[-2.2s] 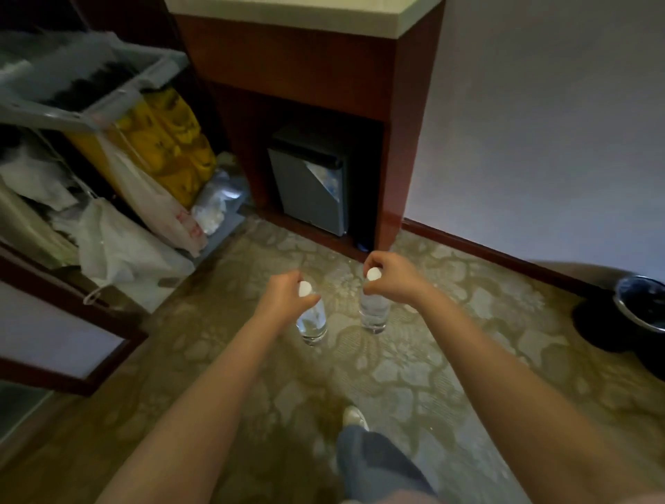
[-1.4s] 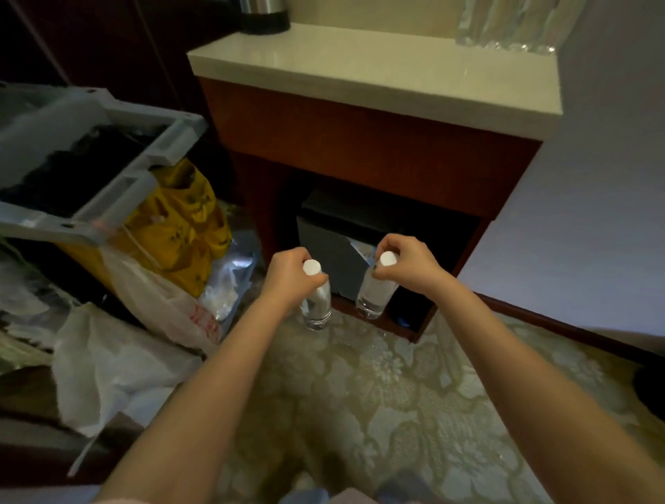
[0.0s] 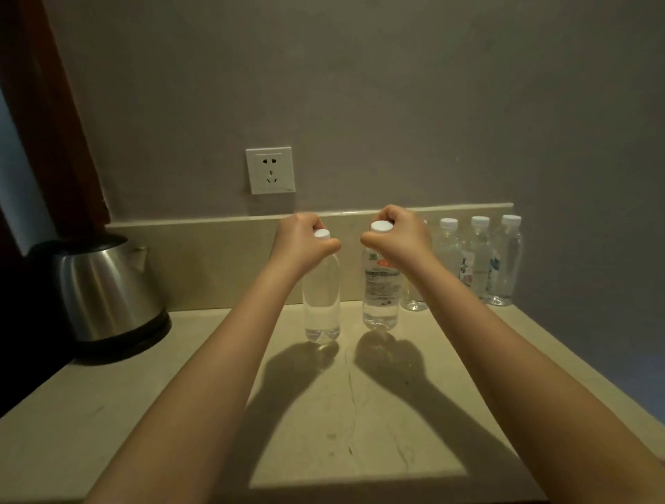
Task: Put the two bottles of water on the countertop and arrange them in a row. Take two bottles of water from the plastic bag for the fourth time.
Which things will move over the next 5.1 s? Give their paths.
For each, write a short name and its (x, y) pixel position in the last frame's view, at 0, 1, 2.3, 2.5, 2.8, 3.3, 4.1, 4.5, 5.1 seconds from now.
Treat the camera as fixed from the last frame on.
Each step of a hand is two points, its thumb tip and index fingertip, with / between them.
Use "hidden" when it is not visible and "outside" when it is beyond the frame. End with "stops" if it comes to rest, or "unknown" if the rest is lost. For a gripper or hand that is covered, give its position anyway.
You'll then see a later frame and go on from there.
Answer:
clear water bottle with white cap: (322, 288) (330, 278) (353, 266) (353, 266) (353, 266) hidden hidden hidden hidden
water bottle with orange and white label: (381, 276) (379, 273) (383, 263) (383, 263) (383, 263) hidden hidden hidden hidden
left hand: (334, 241)/(324, 240) (337, 315)/(333, 302) (402, 278)/(401, 276) (461, 292)/(461, 290) outside unknown
right hand: (363, 237)/(370, 230) (370, 316)/(385, 293) (423, 297)/(431, 296) (493, 312)/(499, 312) outside unknown

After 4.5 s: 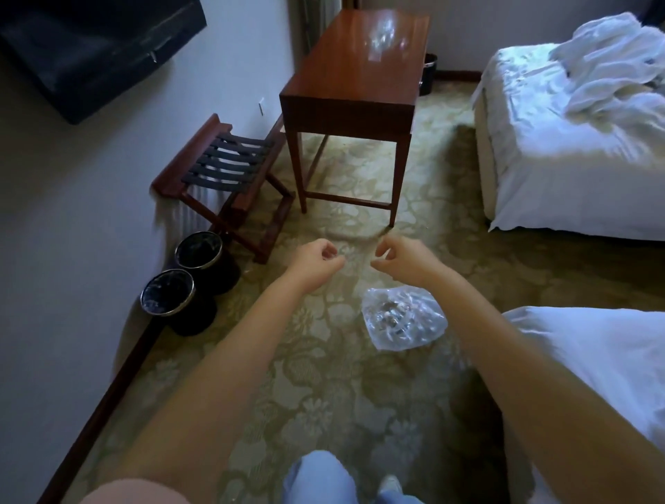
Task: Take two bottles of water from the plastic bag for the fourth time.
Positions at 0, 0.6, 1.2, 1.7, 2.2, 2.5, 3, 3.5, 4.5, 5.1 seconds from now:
clear water bottle with white cap: hidden hidden (399, 306) (394, 320) (393, 329) (392, 328) (392, 296) (381, 288) stops
clear water bottle with white cap: hidden hidden hidden hidden hidden hidden hidden hidden (394, 328) (398, 314)
left hand: (345, 255)/(338, 250) (380, 236)/(375, 239) (392, 291)/(389, 295) (388, 287)/(387, 291) (383, 285)/(384, 288) (383, 287)/(383, 290) (387, 292)/(392, 289) (392, 290)/(386, 283) (387, 290)/(378, 280) (384, 288)/(379, 280)
right hand: (370, 260)/(376, 254) (396, 233)/(399, 231) (400, 296)/(402, 296) (390, 313)/(386, 307) (383, 320)/(382, 318) (382, 324)/(381, 320) (390, 284)/(394, 284) (395, 283)/(394, 289) (387, 330)/(385, 328) (389, 315)/(387, 307)

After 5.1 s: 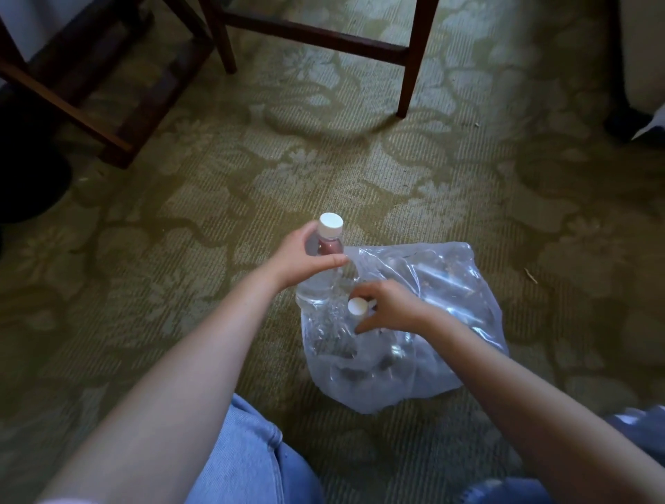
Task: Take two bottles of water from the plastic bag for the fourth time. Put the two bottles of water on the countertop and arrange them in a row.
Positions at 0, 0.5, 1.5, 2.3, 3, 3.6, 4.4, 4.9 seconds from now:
clear water bottle with white cap: (321, 260) (259, 219) hidden hidden hidden hidden hidden hidden
clear water bottle with white cap: (376, 333) (372, 265) hidden hidden hidden hidden hidden hidden
left hand: (346, 259)/(337, 233) (304, 203)/(266, 202) unknown
right hand: (353, 332)/(352, 306) (342, 270)/(358, 233) unknown

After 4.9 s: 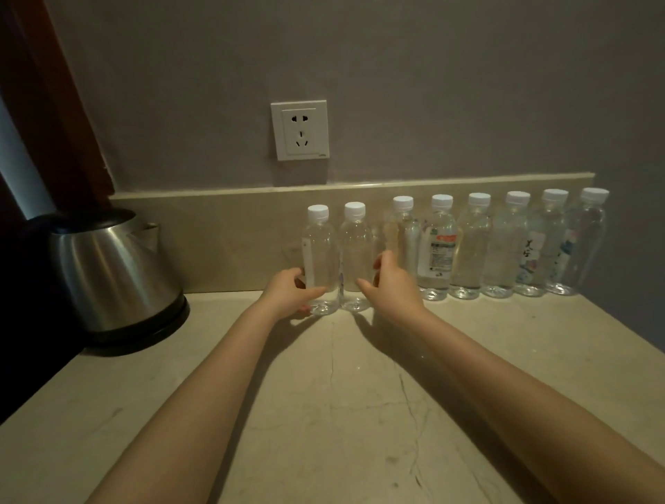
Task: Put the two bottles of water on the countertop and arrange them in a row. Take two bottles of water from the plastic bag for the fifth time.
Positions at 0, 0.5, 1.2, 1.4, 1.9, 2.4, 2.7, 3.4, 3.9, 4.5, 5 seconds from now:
clear water bottle with white cap: (321, 260) (336, 253) (322, 261) (322, 261) hidden hidden hidden hidden hidden hidden hidden
clear water bottle with white cap: (355, 257) (370, 252) (359, 257) (359, 257) hidden hidden hidden hidden hidden hidden hidden
left hand: (326, 292)/(316, 283) (341, 283)/(333, 280) (398, 288)/(395, 287) (505, 335)/(496, 323) unknown
right hand: (358, 278)/(376, 268) (374, 276)/(388, 277) (430, 307)/(435, 313) (562, 376)/(565, 379) unknown

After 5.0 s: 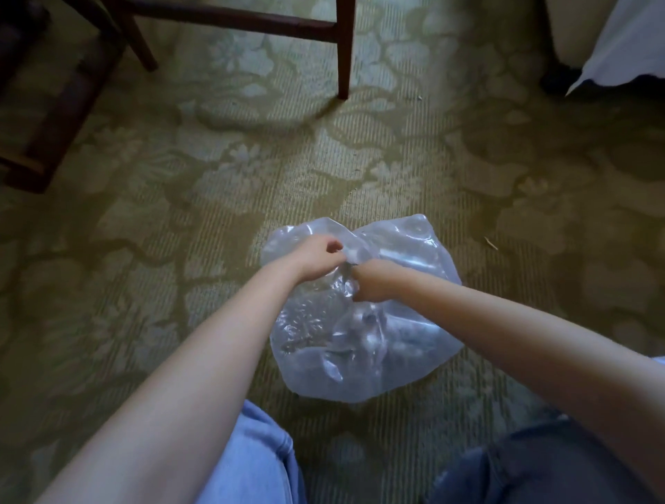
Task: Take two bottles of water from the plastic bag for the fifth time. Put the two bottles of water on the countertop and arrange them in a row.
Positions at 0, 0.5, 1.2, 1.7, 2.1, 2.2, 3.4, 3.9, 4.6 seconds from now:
water bottle with printed white label: hidden hidden (320, 239) (286, 246) (304, 261) (302, 261) (193, 252) hidden hidden
left hand: (344, 256)/(342, 253) (332, 247)/(332, 257) (329, 259)/(330, 221) (311, 258)/(295, 222) (326, 266)/(318, 225) (325, 268)/(315, 226) (210, 213)/(186, 225) unknown
right hand: (353, 294)/(351, 278) (356, 313)/(361, 313) (327, 191)/(354, 207) (336, 276)/(327, 283) (360, 293)/(355, 275) (362, 298)/(355, 279) (278, 224)/(302, 216) unknown

